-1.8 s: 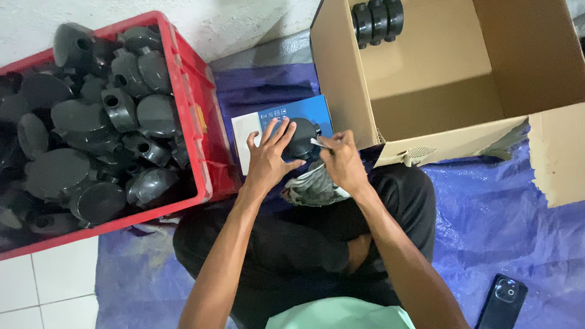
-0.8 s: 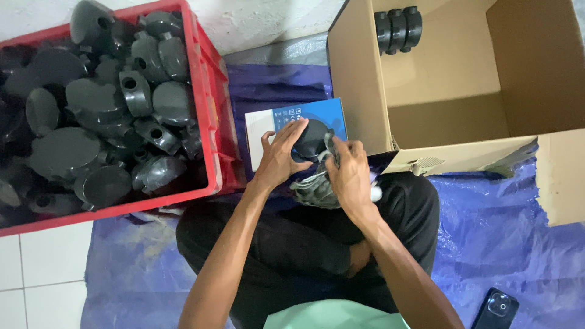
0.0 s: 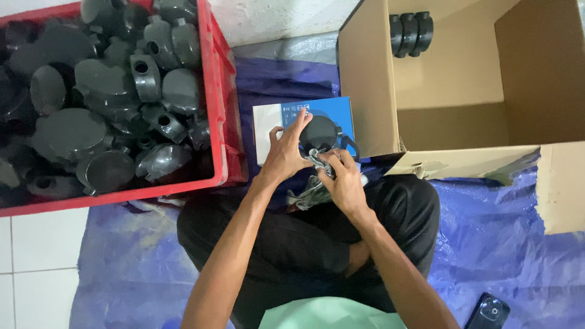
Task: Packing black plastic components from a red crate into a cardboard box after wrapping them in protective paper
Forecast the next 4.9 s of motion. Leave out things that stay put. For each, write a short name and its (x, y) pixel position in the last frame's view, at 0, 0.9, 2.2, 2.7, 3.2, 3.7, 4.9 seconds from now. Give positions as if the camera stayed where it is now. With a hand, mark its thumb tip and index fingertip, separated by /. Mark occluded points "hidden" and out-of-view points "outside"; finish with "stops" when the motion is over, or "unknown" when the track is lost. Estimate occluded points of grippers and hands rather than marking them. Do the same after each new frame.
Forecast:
black round plastic junction box: (319, 135) (335, 136) (481, 110) (526, 54) (509, 39) (498, 20) (446, 22)
crumpled grey-white rag: (320, 183) (309, 204) stops
left hand: (311, 159)/(303, 109) (336, 162)/(314, 109) (455, 144)/(457, 82) (494, 86)/(512, 53) (455, 88)/(498, 43) (457, 63)/(494, 12) (426, 42)/(428, 15)
right hand: (319, 170)/(319, 157) (358, 176)/(360, 152) (450, 145)/(474, 115) (512, 70)/(496, 62) (487, 60)/(488, 39) (473, 52)/(480, 20) (431, 27)/(440, 28)

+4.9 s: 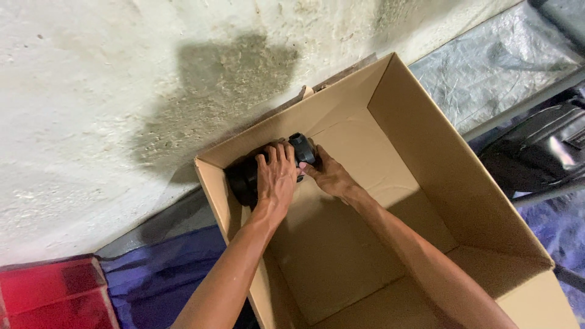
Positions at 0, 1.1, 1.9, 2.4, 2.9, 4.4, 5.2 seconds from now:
black round plastic junction box: (303, 153) (302, 174) stops
left hand: (300, 169)/(284, 146) outside outside outside outside outside outside
right hand: (291, 162)/(309, 145) outside outside outside outside outside outside

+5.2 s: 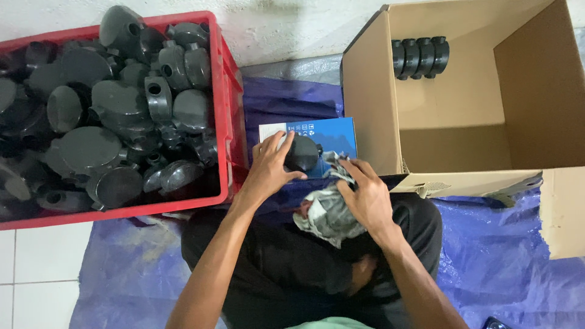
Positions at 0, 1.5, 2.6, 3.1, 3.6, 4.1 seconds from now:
crumpled grey-white rag: (331, 208) (321, 184) (332, 210) (319, 179) stops
right hand: (342, 181)/(339, 163) (314, 168)/(305, 148) (328, 184)/(318, 168) (295, 188)/(306, 152) (313, 174)/(313, 147) (309, 183)/(297, 160)

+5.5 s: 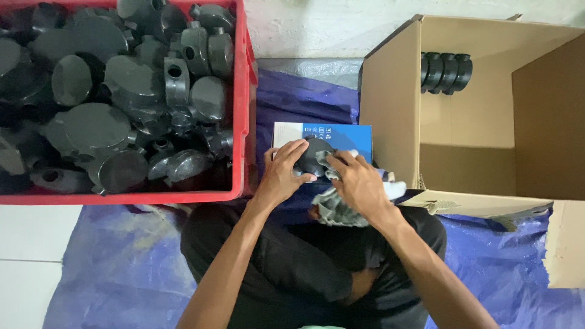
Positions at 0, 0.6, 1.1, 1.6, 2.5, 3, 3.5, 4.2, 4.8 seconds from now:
crumpled grey-white rag: (343, 201) (345, 198) (342, 185) (341, 183) (338, 187) (337, 186) (337, 184) (337, 206) (337, 196)
left hand: (313, 180)/(308, 147) (313, 178)/(313, 144) (312, 177)/(314, 143) (309, 178)/(307, 135) (308, 177)/(305, 136) stops
right hand: (335, 181)/(327, 160) (337, 170)/(331, 160) (332, 159)/(324, 147) (329, 155)/(321, 145) (327, 159)/(315, 148) (319, 159)/(306, 150) (320, 159)/(309, 152) (326, 178)/(315, 170) (333, 173)/(318, 159)

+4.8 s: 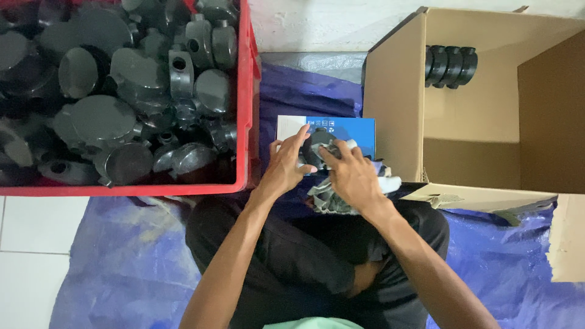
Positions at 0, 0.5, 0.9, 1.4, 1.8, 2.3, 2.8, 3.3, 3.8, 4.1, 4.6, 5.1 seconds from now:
crumpled grey-white rag: (340, 189) (338, 189) (347, 196) (346, 187) (344, 203) (336, 190) (339, 185) (338, 181) (332, 196) (342, 192) stops
left hand: (315, 172)/(307, 126) (316, 177)/(316, 139) (313, 176)/(317, 139) (320, 168)/(317, 141) (321, 167)/(314, 138) (318, 166)/(306, 137) (314, 163)/(307, 138) (309, 165)/(303, 128) (320, 166)/(320, 140) stops
right hand: (335, 167)/(320, 153) (332, 170)/(312, 158) (349, 180)/(330, 162) (348, 171)/(338, 149) (345, 182)/(337, 159) (332, 171)/(322, 151) (320, 172)/(312, 152) (319, 163)/(307, 151) (340, 180)/(338, 150) (348, 172)/(343, 147) (343, 181)/(344, 151) (347, 171)/(343, 148)

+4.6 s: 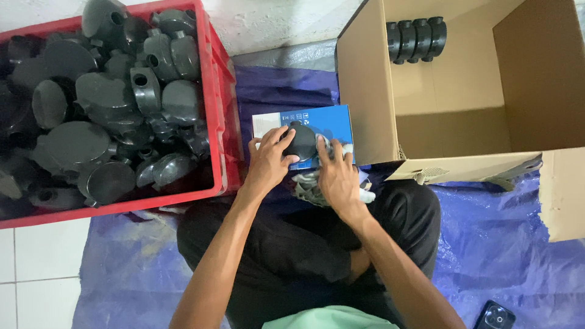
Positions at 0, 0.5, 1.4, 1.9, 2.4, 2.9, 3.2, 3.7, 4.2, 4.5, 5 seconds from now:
crumpled grey-white rag: (322, 181) (320, 181) (319, 180) (317, 189) (317, 205) (316, 202) (338, 194) (314, 174) (311, 185) (308, 192) (309, 182)
right hand: (323, 170)/(318, 140) (326, 160)/(318, 137) (317, 172)/(322, 139) (326, 172)/(329, 150) (323, 165)/(323, 147) (321, 175)/(318, 154) (344, 160)/(349, 142) (305, 156)/(306, 130) (314, 158)/(312, 137) (315, 162)/(313, 141) (309, 153)/(309, 131)

